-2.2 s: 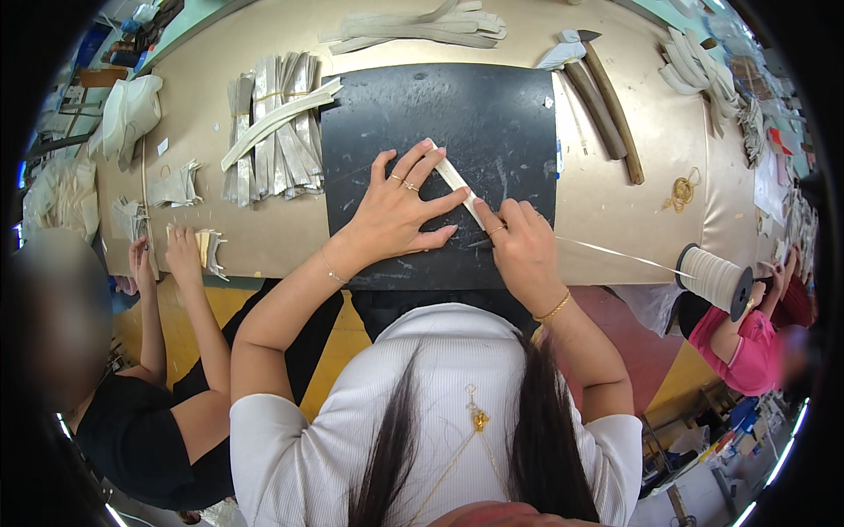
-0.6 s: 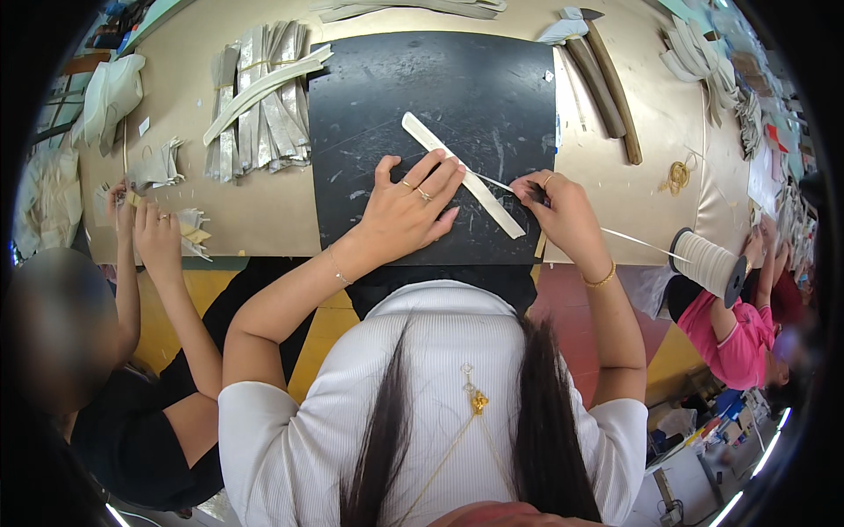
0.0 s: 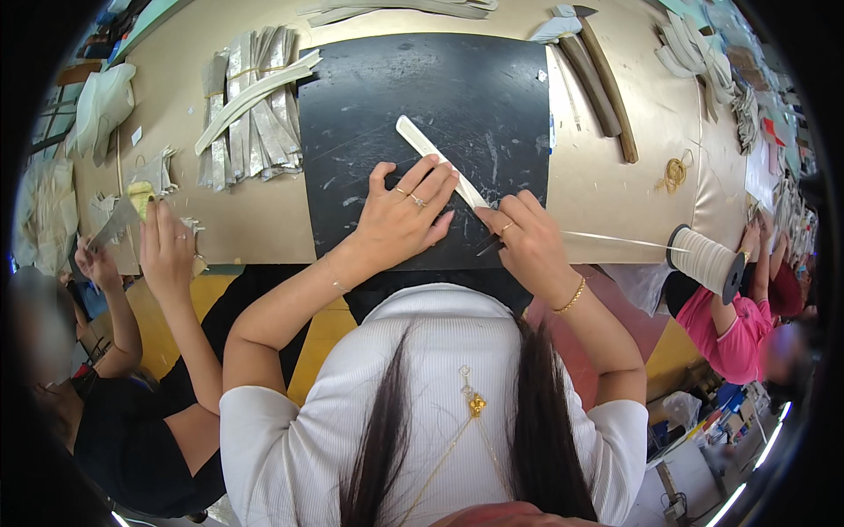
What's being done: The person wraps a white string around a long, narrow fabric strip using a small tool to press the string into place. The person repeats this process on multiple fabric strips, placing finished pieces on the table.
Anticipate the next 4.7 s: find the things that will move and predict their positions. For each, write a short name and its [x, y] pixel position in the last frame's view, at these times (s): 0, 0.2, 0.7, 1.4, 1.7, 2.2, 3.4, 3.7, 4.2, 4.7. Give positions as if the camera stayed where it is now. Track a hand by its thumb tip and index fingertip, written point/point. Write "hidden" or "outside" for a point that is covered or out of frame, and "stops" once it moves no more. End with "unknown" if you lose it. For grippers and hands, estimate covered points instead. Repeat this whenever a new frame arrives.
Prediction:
small thread snips: [492, 245] [490, 240] [493, 240] [499, 243] [501, 244] [506, 246] [518, 247] [521, 247] [536, 255] [535, 255]
white string: [611, 238] [610, 236] [615, 235] [611, 238] [611, 238] [617, 239] [614, 241] [624, 240] [631, 238] [631, 238]
left hand: [444, 214]/[452, 176] [440, 212]/[451, 176] [438, 213]/[453, 177] [443, 223]/[465, 195] [447, 233]/[469, 202] [448, 231]/[466, 202] [456, 241]/[476, 212] [459, 243]/[474, 219] [463, 235]/[483, 203] [465, 237]/[489, 202]
right hand: [499, 227]/[480, 208] [497, 226]/[477, 203] [506, 227]/[482, 199] [498, 228]/[479, 197] [497, 226]/[479, 199] [514, 232]/[500, 207] [502, 241]/[488, 213] [530, 237]/[514, 210] [545, 238]/[523, 213] [538, 234]/[520, 212]

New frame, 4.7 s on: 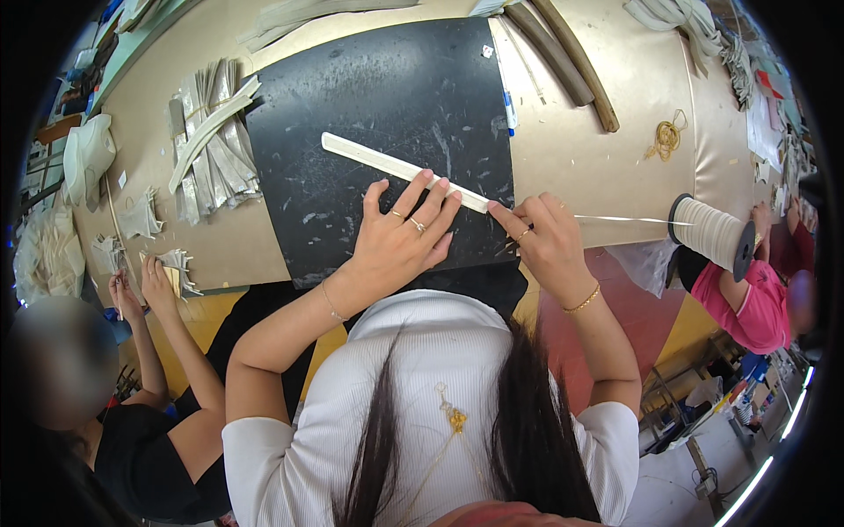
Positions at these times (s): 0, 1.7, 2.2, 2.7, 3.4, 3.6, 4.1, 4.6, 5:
cream fabric strip: [407, 171] [462, 211] [460, 217] [449, 216] hidden hidden hidden hidden hidden
small thread snips: [513, 248] [505, 247] [498, 242] [499, 225] [563, 196] [545, 177] [529, 218] [379, 227] [120, 325]
white string: [620, 219] [598, 208] [595, 205] [597, 194] [624, 193] [621, 186] [656, 230] [662, 239] [342, 282]
left hand: [439, 236]/[457, 197] [467, 200]/[457, 205] [464, 208]/[458, 215] [446, 208]/[438, 214] [386, 113]/[386, 89] [473, 170]/[482, 140] [505, 225]/[515, 202] [309, 157]/[305, 157] [267, 148]/[271, 146]
right hand: [515, 224]/[490, 204] [515, 232]/[496, 195] [507, 214]/[487, 179] [508, 210]/[490, 177] [552, 199]/[558, 187] [537, 184]/[547, 176] [550, 223]/[549, 213] [386, 237]/[390, 224] [131, 324]/[130, 305]

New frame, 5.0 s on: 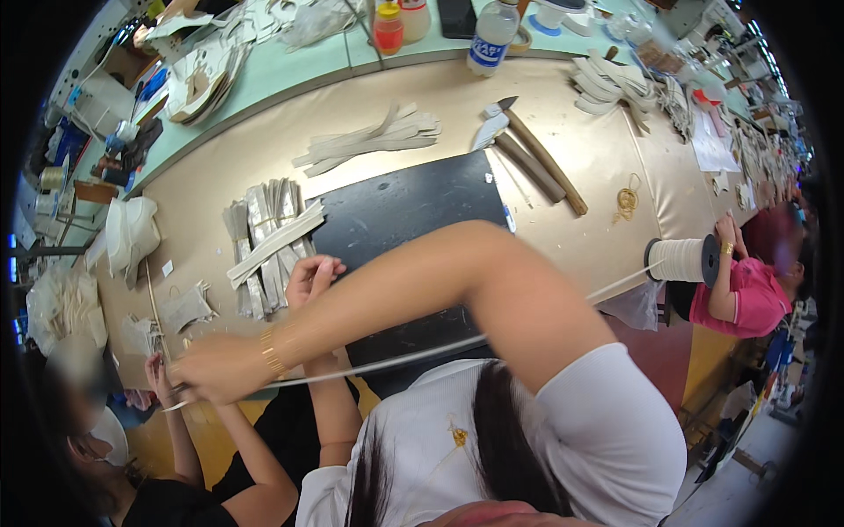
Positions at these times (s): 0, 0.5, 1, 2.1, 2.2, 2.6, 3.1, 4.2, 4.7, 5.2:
cream fabric strip: hidden hidden hidden [376, 143] [399, 134] [497, 188] [432, 268] [400, 274] stops
small thread snips: [181, 389] hidden hidden [697, 255] [693, 255] [691, 262] [720, 275] [408, 252] stops
white string: [409, 358] [491, 265] [666, 323] [671, 272] [668, 272] [665, 272] [665, 267] [576, 291] stops
left hand: [331, 256]/[332, 255] [343, 155]/[342, 144] [338, 150]/[337, 141] [341, 169]/[336, 162] [358, 157]/[355, 148] [463, 194]/[470, 169] [393, 279]/[391, 257] [419, 307]/[394, 281] stops
right hand: [195, 390]/[193, 374] [619, 156]/[591, 156] unknown

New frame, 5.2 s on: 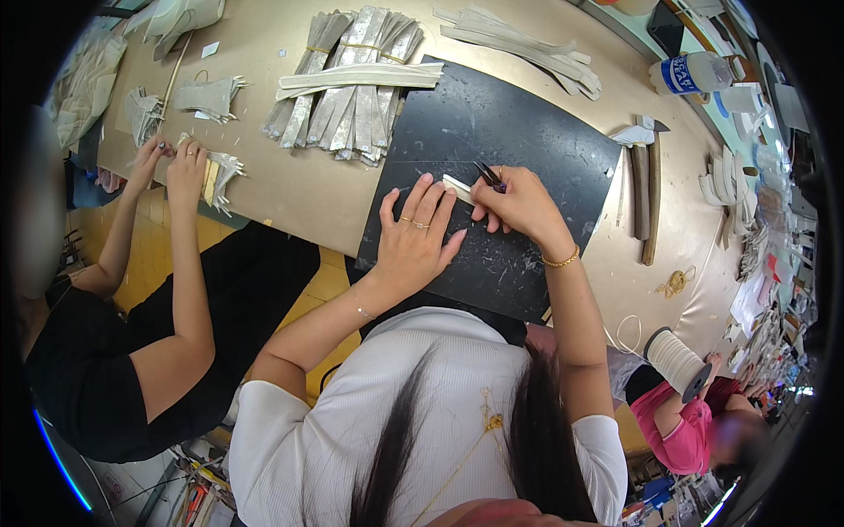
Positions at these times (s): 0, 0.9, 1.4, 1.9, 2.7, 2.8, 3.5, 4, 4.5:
cream fabric strip: [462, 191] [479, 203] [485, 204] [485, 205] [497, 213] stops
small thread snips: [491, 178] [513, 192] [509, 192] [507, 195] [559, 222] [558, 222] [554, 222] [553, 223] [586, 240]
left hand: [456, 234]/[452, 194] [456, 230]/[455, 189] [459, 230]/[462, 187] [476, 242]/[484, 202] [471, 237]/[485, 200] [471, 237]/[485, 200] [510, 270]/[523, 223] [514, 269]/[532, 226] [515, 268]/[529, 228]
right hand: [478, 188]/[476, 199] [494, 196]/[502, 214] [490, 195]/[502, 214] [492, 198]/[501, 210] [543, 225]/[547, 238] [541, 225]/[547, 239] [538, 225]/[547, 238] [536, 225]/[545, 235] [563, 242]/[573, 253]

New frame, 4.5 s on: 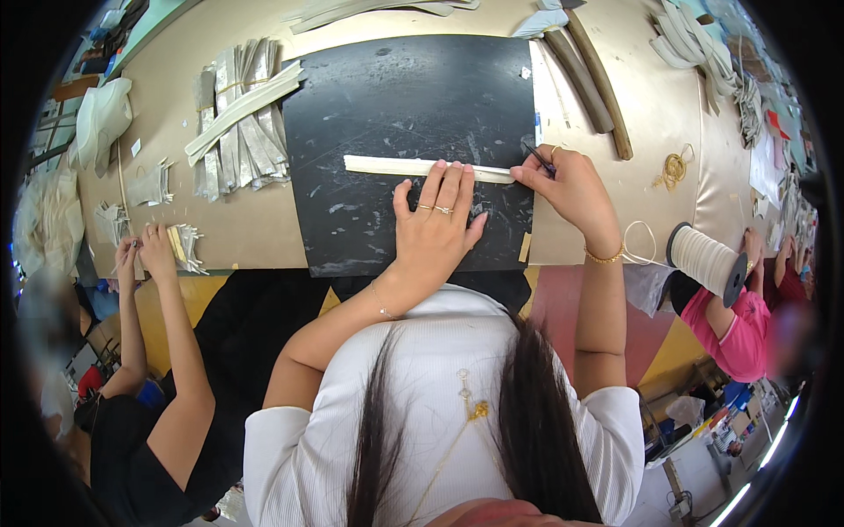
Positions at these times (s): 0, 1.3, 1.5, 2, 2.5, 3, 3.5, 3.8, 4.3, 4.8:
cream fabric strip: [429, 167] [428, 172] [475, 206] [453, 225] [450, 220] [450, 221] [451, 223] [451, 223] [470, 212] [464, 202]
small thread snips: [539, 158] [539, 169] [541, 162] [544, 147] [516, 163] [512, 201] [506, 202] [507, 201] [519, 172] [495, 140]
white string: [630, 236] [629, 244] [631, 242] [629, 236] [619, 223] [618, 233] [617, 231] [617, 232] [621, 192] [615, 220]
left hand: [477, 217]/[468, 170] [499, 226]/[504, 176] [498, 223]/[501, 183] [474, 200]/[493, 176] [464, 199]/[483, 168] [466, 198]/[484, 170] [465, 197]/[483, 171] [457, 197]/[469, 183] [460, 174]/[472, 148] [434, 169]/[440, 145]
right hand: [512, 170]/[532, 177] [515, 173]/[532, 179] [520, 170]/[531, 170] [548, 145]/[546, 135] [521, 166]/[517, 151] [520, 192]/[502, 165] [515, 194]/[497, 160] [515, 193]/[496, 159] [528, 177]/[517, 154] [484, 140]/[489, 126]

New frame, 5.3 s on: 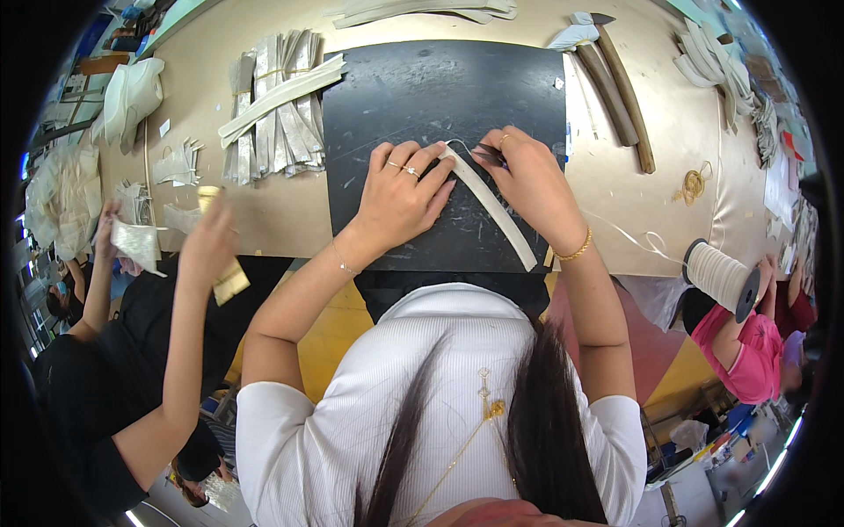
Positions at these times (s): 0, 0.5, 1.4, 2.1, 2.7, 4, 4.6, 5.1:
cream fabric strip: [493, 206] [491, 205] [489, 204] [492, 204] [491, 203] [459, 177] [458, 176] [454, 164]
small thread snips: [489, 155] [499, 154] [498, 172] [465, 132] [466, 152] [464, 200] stops
white string: [620, 232] [616, 225] [608, 225] [638, 215] [623, 216] [597, 225] stops
right hand: [480, 159]/[483, 144] [482, 154]/[486, 145] [484, 170]/[488, 149] [467, 134]/[467, 124] [463, 156]/[457, 143] [479, 188]/[459, 162] stops

